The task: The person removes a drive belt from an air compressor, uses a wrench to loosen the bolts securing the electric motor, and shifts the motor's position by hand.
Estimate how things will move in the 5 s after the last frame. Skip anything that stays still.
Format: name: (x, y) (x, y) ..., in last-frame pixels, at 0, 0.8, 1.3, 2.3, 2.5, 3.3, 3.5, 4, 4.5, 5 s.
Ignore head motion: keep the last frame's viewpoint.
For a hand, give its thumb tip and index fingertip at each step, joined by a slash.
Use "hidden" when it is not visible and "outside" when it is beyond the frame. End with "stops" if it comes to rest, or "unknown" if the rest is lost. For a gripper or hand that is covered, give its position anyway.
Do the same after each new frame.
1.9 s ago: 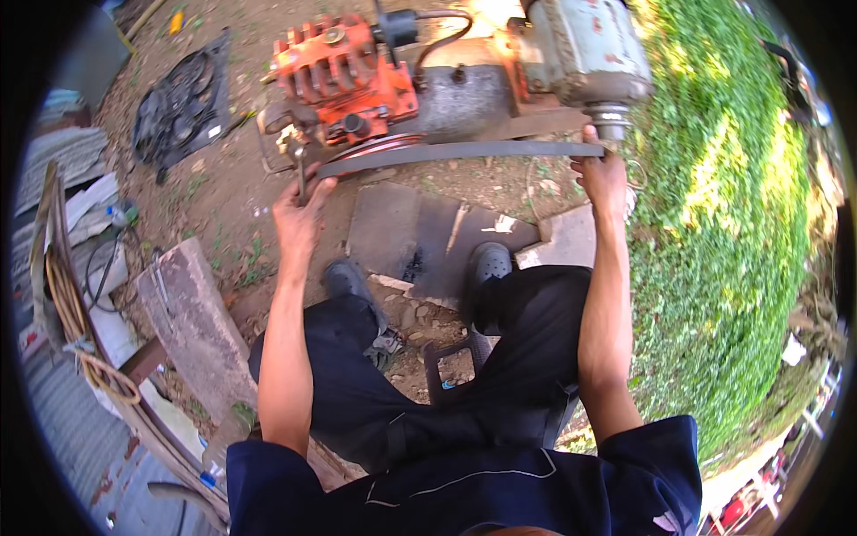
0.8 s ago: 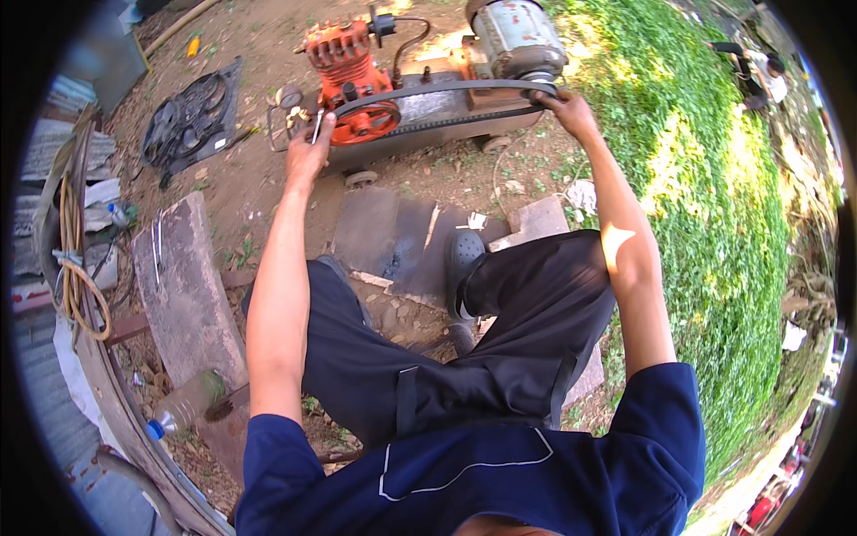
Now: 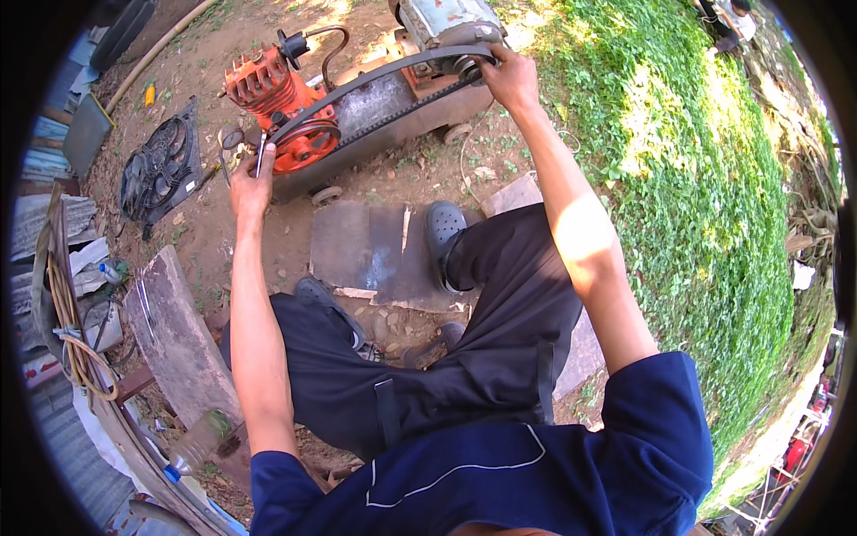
black toothed drive belt: (378, 91) (385, 103) (382, 108) (376, 115) (373, 116) (385, 107) (374, 112) (383, 102) (365, 101) (381, 105)
long silver combination wrench: (261, 153) (262, 155) (261, 156) (260, 159) (247, 163) (257, 162) (234, 173) (168, 335) (186, 362) (186, 362)
left hand: (271, 147)/(258, 160) (282, 147)/(266, 153) (283, 152)/(265, 155) (282, 161)/(264, 158) (266, 156)/(259, 168) (295, 128)/(273, 159) (264, 141)/(263, 176) (175, 332)/(174, 333) (224, 167)/(229, 173) (254, 145)/(282, 141)
right hand: (472, 56)/(483, 49) (492, 74)/(500, 65) (491, 84)/(497, 70) (497, 92)/(498, 86) (494, 90)/(495, 76) (505, 85)/(504, 83) (492, 88)/(491, 84) (479, 84)/(496, 58) (471, 74)/(487, 59) (495, 79)/(519, 66)

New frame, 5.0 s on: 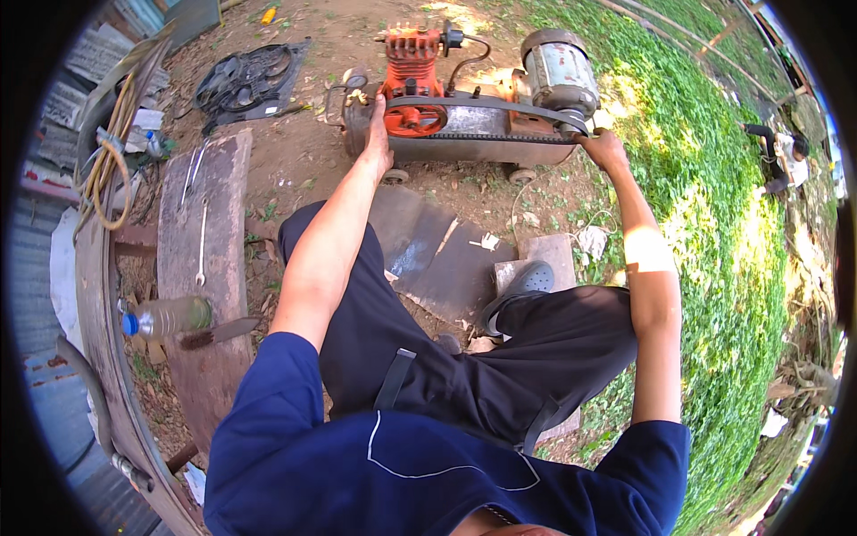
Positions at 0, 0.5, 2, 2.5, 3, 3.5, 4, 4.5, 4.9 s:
black toothed drive belt: (482, 118) (472, 128) (471, 117) (454, 143) (455, 172) (455, 173) (451, 177) (454, 179) (460, 187)
left hand: (375, 94)/(386, 108) (372, 105)/(371, 128) (373, 93)/(382, 117) (372, 104)/(362, 114) (385, 118)/(369, 134) (383, 119)/(368, 137) (379, 122)/(360, 138) (380, 126)/(365, 141) (395, 141)/(381, 154)
right hand: (574, 138)/(594, 136) (565, 141)/(576, 144) (556, 137)/(575, 127) (542, 191)/(543, 189) (522, 201)/(531, 204) (530, 203)/(530, 201) (526, 207)/(525, 200) (528, 208)/(530, 202) (517, 208)/(527, 202)

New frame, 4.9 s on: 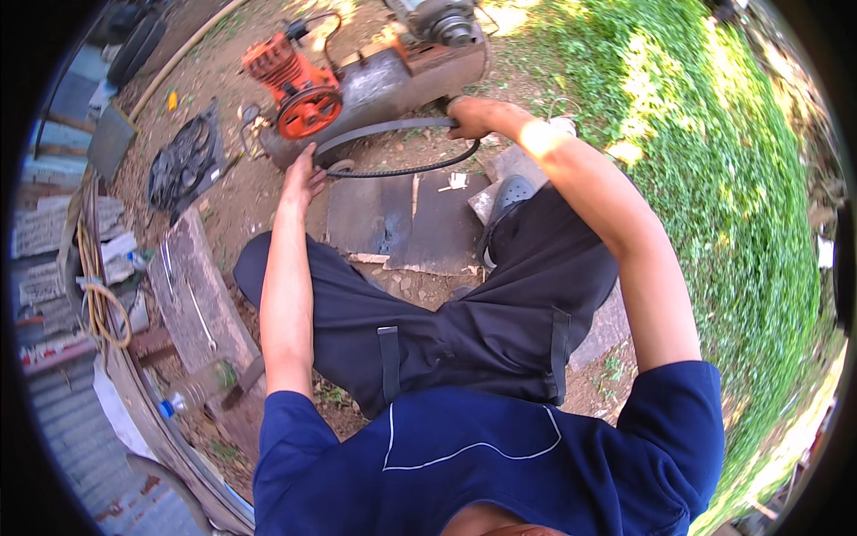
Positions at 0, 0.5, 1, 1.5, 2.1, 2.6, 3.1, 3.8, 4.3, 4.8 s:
black toothed drive belt: (398, 147) (394, 187) (388, 208) stops
shorter silver combination wrench: (170, 260) (170, 260) (170, 260) (170, 260) (168, 249) (247, 175) (241, 272) (325, 343) (250, 261) (329, 118)
dark green rag: hidden hidden hidden hidden hidden hidden (316, 376) (362, 343) (275, 328) (247, 140)
left hand: (311, 142)/(311, 159) (307, 163)/(306, 182) (211, 174)/(231, 189) (174, 268)/(171, 272) (181, 265)/(181, 268) (260, 170)/(257, 173) (210, 264)/(225, 263) (376, 339)/(366, 337) (259, 289)/(267, 285) (303, 107)/(306, 118)
right hand: (449, 138)/(459, 127) (452, 140)/(451, 117) (367, 164)/(378, 153) (386, 159)/(387, 151) (404, 165)/(407, 157) (292, 150)/(257, 131) (265, 244)/(276, 235) (338, 337)/(350, 335) (267, 253)/(282, 257) (334, 123)/(347, 121)

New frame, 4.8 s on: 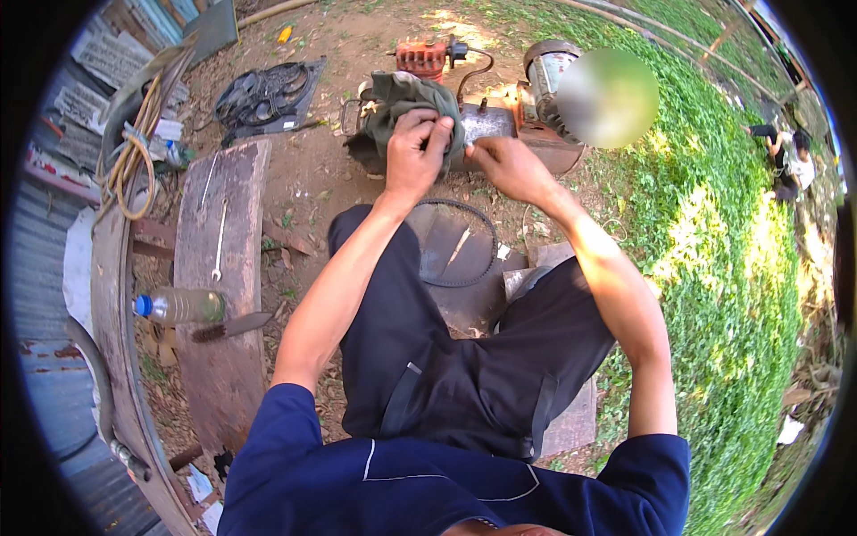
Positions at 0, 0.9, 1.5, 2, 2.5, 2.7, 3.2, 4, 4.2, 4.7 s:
shorter silver combination wrench: (469, 147) (515, 205) (544, 202) (554, 167) (537, 137) (537, 135) (542, 137) (524, 137) (524, 146) (529, 139)
dark green rag: (402, 121) (466, 232) (481, 223) (429, 218) (447, 232) stops
left hand: (452, 125)/(445, 134) (503, 200)/(495, 201) (519, 186)/(515, 185) (481, 208)/(473, 199) (456, 253)/(457, 231) (449, 263)/(449, 242) (449, 266)/(449, 245) (452, 271)/(453, 250) (453, 274)/(456, 253) (458, 281)/(462, 257)
right hand: (467, 153)/(472, 157) (518, 206)/(522, 220) (562, 206)/(576, 224) (558, 171)/(555, 184) (539, 140)/(532, 148) (541, 141)/(533, 147) (548, 141)/(546, 146) (524, 135)/(512, 141) (525, 132)/(515, 140) (529, 131)/(522, 138)

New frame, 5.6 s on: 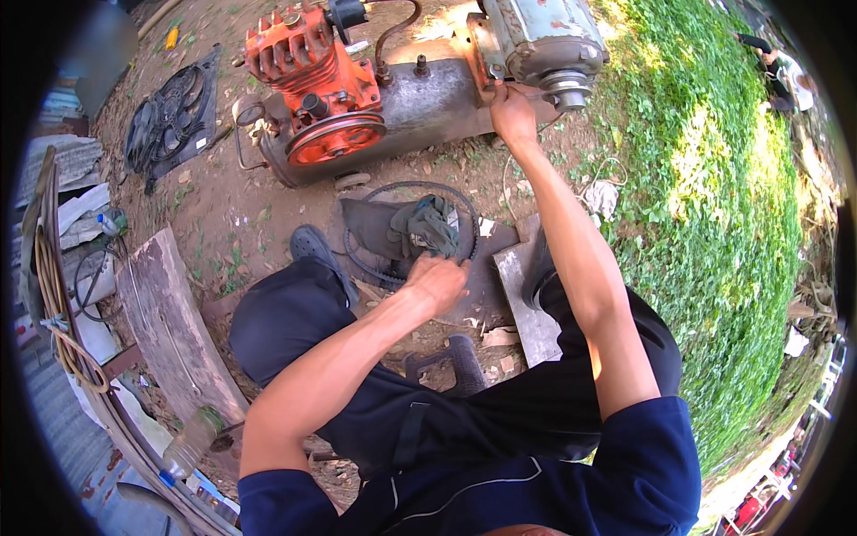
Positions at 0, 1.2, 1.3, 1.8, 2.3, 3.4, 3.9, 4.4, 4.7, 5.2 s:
shorter silver combination wrench: (499, 86) (457, 94) (455, 89) (452, 72) (445, 75) (474, 105) (459, 84) (456, 79) (467, 87) (453, 80)
left hand: (462, 294)/(459, 266) (450, 260)/(443, 236) (447, 221)/(436, 198) (366, 79)/(305, 31) (333, 60)/(294, 31) (336, 62)/(301, 31) (344, 68)/(304, 33) unknown
right hand: (496, 79)/(497, 93) (480, 76)/(456, 80) (480, 73)/(456, 75) (484, 66)/(447, 66) (481, 73)/(446, 70) (475, 102)/(456, 108) (460, 77)/(440, 80) (459, 66)/(438, 69) (466, 78)/(447, 82) (463, 69)/(442, 74)

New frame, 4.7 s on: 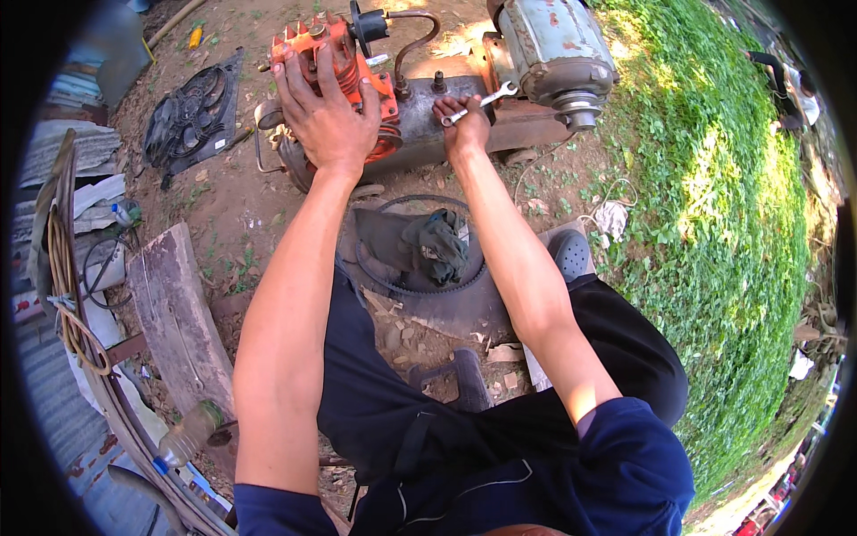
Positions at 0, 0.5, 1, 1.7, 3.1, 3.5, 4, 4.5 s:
shorter silver combination wrench: (479, 105) (466, 97) (565, 179) (478, 111) (551, 253) (562, 237) (562, 222) (601, 180)
right hand: (479, 96)/(460, 99) (476, 87)/(456, 91) (559, 182)/(551, 195) (468, 103)/(464, 103) (560, 256)/(572, 261) (577, 250)/(588, 250) (582, 234)/(591, 234) (615, 195)/(618, 193)

